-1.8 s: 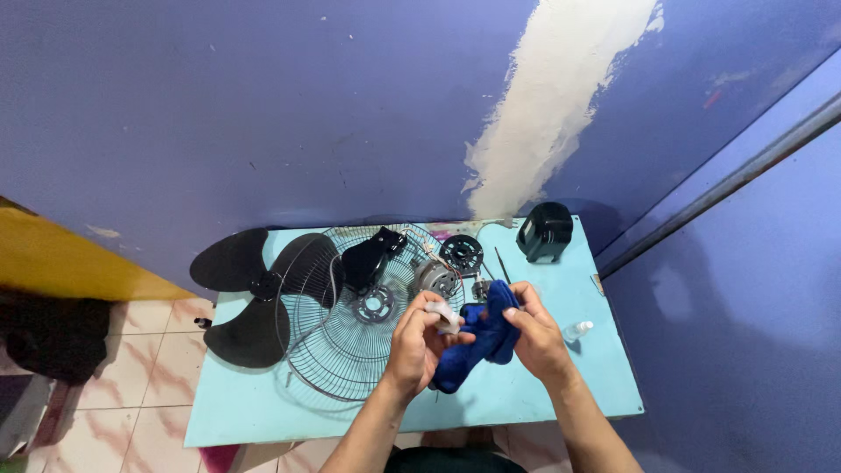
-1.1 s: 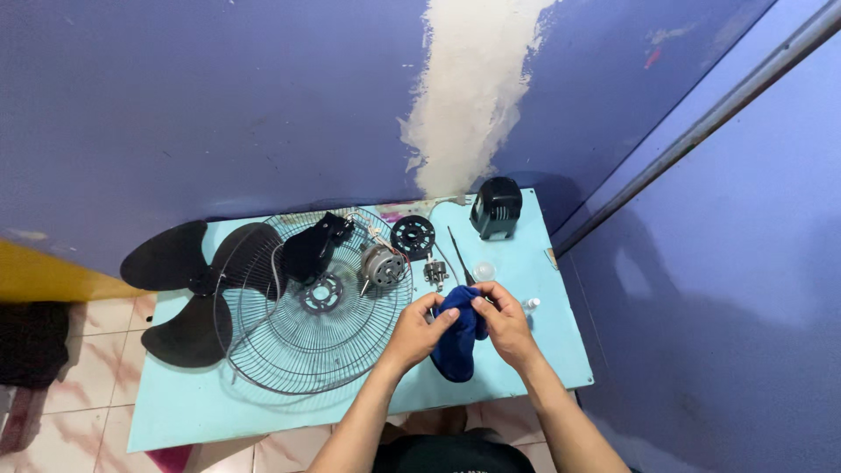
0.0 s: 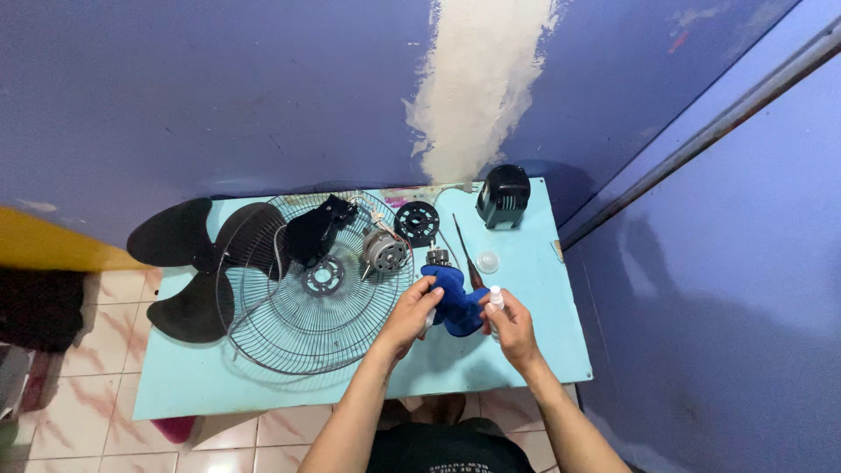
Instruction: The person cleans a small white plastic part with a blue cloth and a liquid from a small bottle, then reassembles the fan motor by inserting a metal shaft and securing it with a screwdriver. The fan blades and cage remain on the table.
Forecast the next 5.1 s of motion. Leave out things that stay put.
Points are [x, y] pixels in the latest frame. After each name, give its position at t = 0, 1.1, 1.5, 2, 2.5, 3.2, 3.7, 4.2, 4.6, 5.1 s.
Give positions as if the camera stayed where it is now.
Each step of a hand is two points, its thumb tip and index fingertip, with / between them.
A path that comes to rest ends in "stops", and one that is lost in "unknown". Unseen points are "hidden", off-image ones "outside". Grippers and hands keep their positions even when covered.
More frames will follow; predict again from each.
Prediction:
white plastic ring nut: [428, 319] [365, 304] [386, 307] [415, 311] [417, 313] hidden hidden hidden [408, 304] [418, 300]
blue cloth: [456, 301] [408, 296] [423, 303] [447, 306] [455, 313] [443, 325] [438, 340] [425, 356] [450, 337] [436, 328]
small clear spray bottle: [495, 307] [455, 324] [468, 327] [493, 330] [506, 331] [520, 306] [517, 309] [511, 314] stops
left hand: [439, 291]/[448, 290] [377, 276]/[388, 274] [398, 277]/[409, 275] [425, 280]/[435, 279] [425, 281]/[439, 282] [438, 295]/[443, 296] [443, 314]/[448, 314] [438, 322]/[439, 320] [405, 299]/[420, 279] [427, 304]/[430, 281]
right hand: [488, 306]/[481, 306] [461, 290]/[446, 322] [471, 294]/[458, 324] [497, 301]/[483, 327] [510, 300]/[493, 326] [505, 302]/[517, 290] [473, 312]/[466, 275] [444, 336]/[438, 302] [460, 309]/[462, 304] [446, 306]/[443, 291]

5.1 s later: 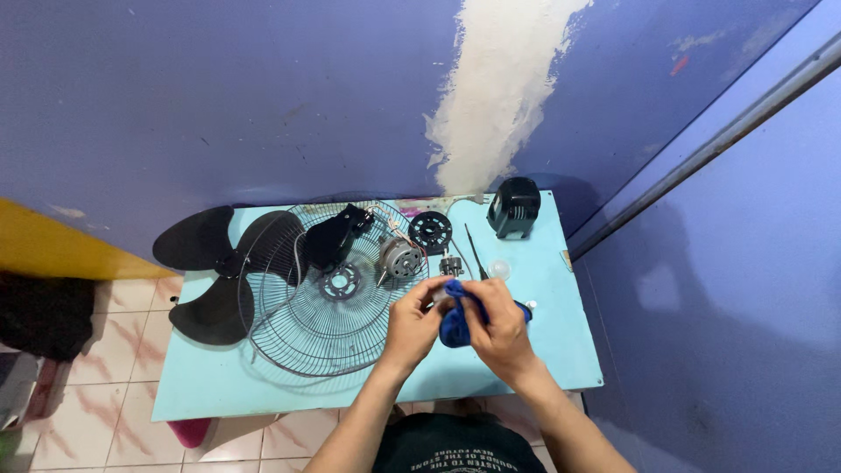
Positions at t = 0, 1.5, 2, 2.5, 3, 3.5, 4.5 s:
blue cloth: [461, 322] [459, 335] [482, 298] [499, 288] [487, 306] [486, 316] [481, 310]
left hand: [449, 302]/[452, 281] [433, 300]/[441, 272] [425, 290]/[439, 272] [433, 284]/[436, 282] [414, 281]/[442, 282] [426, 288]/[438, 275] [456, 331]/[455, 282]
right hand: [469, 302]/[467, 287] [466, 320]/[453, 303] [468, 323]/[446, 311] [481, 320]/[458, 308] [486, 302]/[472, 291] [497, 298]/[485, 282] [499, 290]/[483, 272]

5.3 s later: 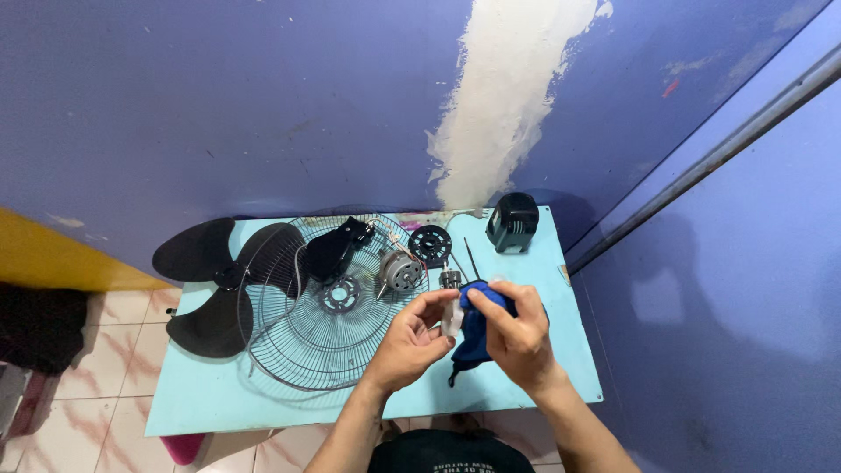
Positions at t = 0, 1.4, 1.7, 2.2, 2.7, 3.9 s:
white plastic ring nut: [452, 317] [439, 297] [450, 298] stops
blue cloth: [476, 326] [474, 352] [485, 307] [465, 347] [459, 340] [475, 339]
left hand: [456, 339]/[457, 294] [417, 295]/[436, 282] [430, 295]/[449, 281] [429, 295]/[442, 276] [433, 303]/[433, 289] [442, 313]/[443, 283]
right hand: [489, 306]/[473, 292] [486, 328]/[468, 311] [481, 322]/[465, 302] [477, 315]/[470, 293] [476, 330]/[469, 304] [498, 315]/[493, 293]

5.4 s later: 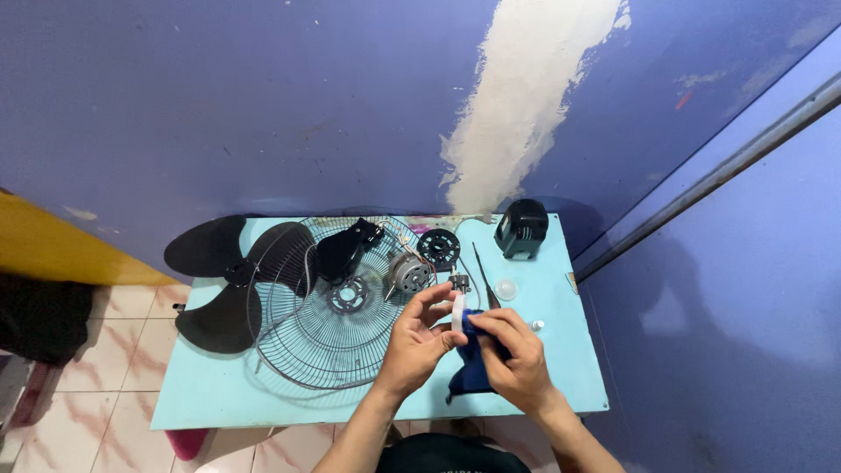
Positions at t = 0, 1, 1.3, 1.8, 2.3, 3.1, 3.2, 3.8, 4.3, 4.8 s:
white plastic ring nut: [459, 313] [445, 326] [434, 305] [421, 309] [413, 310] [379, 312] [382, 317] [380, 314] [403, 331] [431, 305]
blue cloth: [473, 360] [500, 295] [445, 362] [444, 340] [438, 354] [413, 360] [413, 363] [412, 361] [427, 367] [464, 336]
left hand: [465, 338]/[451, 286] [435, 328]/[449, 298] [436, 320]/[430, 283] [426, 319]/[411, 298] [404, 316]/[401, 297] [376, 329]/[364, 305] [381, 334]/[371, 304] [360, 319]/[375, 294] [379, 324]/[404, 304] [424, 312]/[431, 286]
right hand: [483, 336]/[473, 317] [476, 321]/[458, 307] [458, 330]/[454, 303] [451, 338]/[439, 318] [452, 332]/[441, 308] [420, 335]/[413, 311] [421, 331]/[417, 308] [411, 336]/[409, 317] [430, 331]/[425, 316] [472, 314]/[453, 299]

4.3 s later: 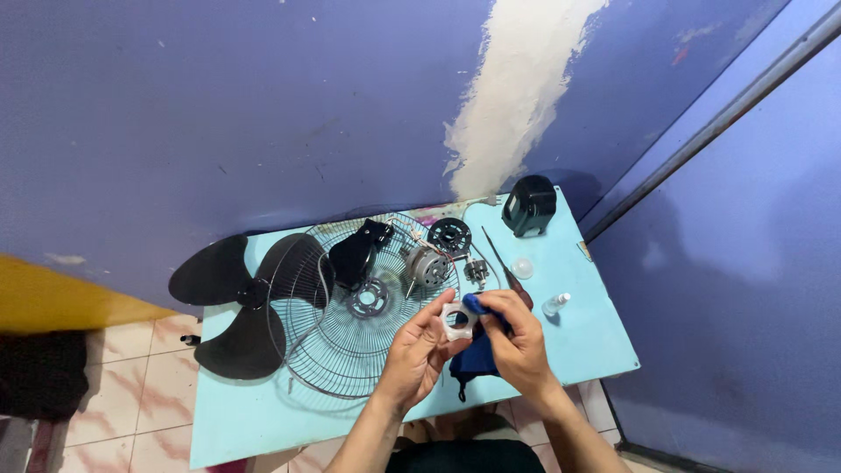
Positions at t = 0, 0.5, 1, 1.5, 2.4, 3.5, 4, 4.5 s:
white plastic ring nut: [457, 321] [476, 291] [466, 281] [481, 282] [509, 245] stops
blue cloth: [474, 353] [508, 315] [510, 346] [515, 332] stops
left hand: [434, 317]/[452, 294] [471, 299]/[472, 273] [456, 285]/[453, 267] [474, 287]/[469, 271] [496, 280]/[482, 269] [384, 276]/[369, 266] [375, 265]/[344, 234] [373, 271]/[340, 233]
right hand: [484, 316]/[478, 302] [521, 293]/[503, 281] [513, 304]/[501, 295] [496, 302]/[497, 262] [506, 252]/[514, 235] [446, 258]/[446, 254] [404, 280]/[439, 263] [393, 276]/[438, 261]

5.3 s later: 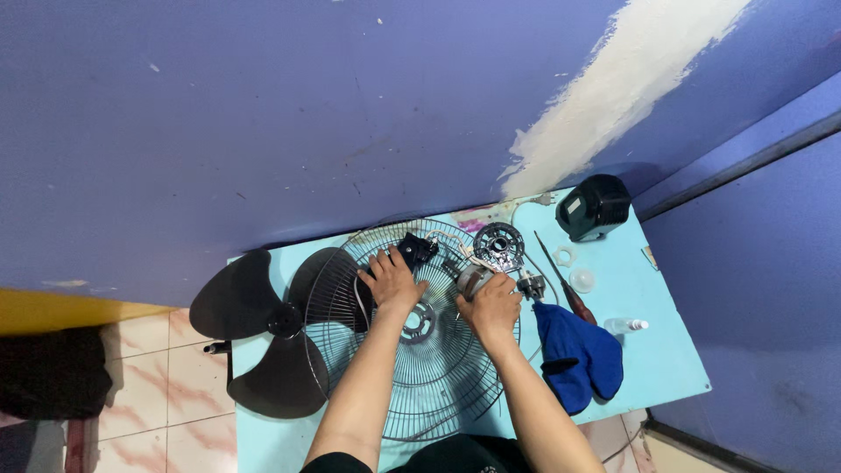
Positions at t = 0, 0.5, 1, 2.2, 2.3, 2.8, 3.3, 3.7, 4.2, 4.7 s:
silver fan motor: [476, 281] [476, 279] [481, 284] [482, 255] [478, 251] [462, 244] [470, 247] [457, 261] [467, 262] [501, 242]
black plastic fan mount: [403, 260] [402, 260] [394, 273] [416, 350] [416, 352] [420, 356] [429, 362] [430, 349] [454, 350] [499, 330]
left hand: [428, 286]/[388, 246] [419, 281]/[387, 244] [414, 288]/[377, 254] [424, 364]/[426, 314] [428, 370]/[431, 319] [431, 378]/[436, 333] [431, 373]/[433, 332] [441, 361]/[440, 316] [464, 367]/[458, 316] [524, 335]/[493, 291]
right hand: [458, 300]/[500, 284] [458, 296]/[500, 281] [476, 298]/[495, 278] [505, 277]/[487, 253] [499, 274]/[482, 250] [484, 268]/[470, 243] [480, 283]/[489, 237] [467, 296]/[476, 248] [502, 310]/[506, 266] [559, 328]/[551, 296]

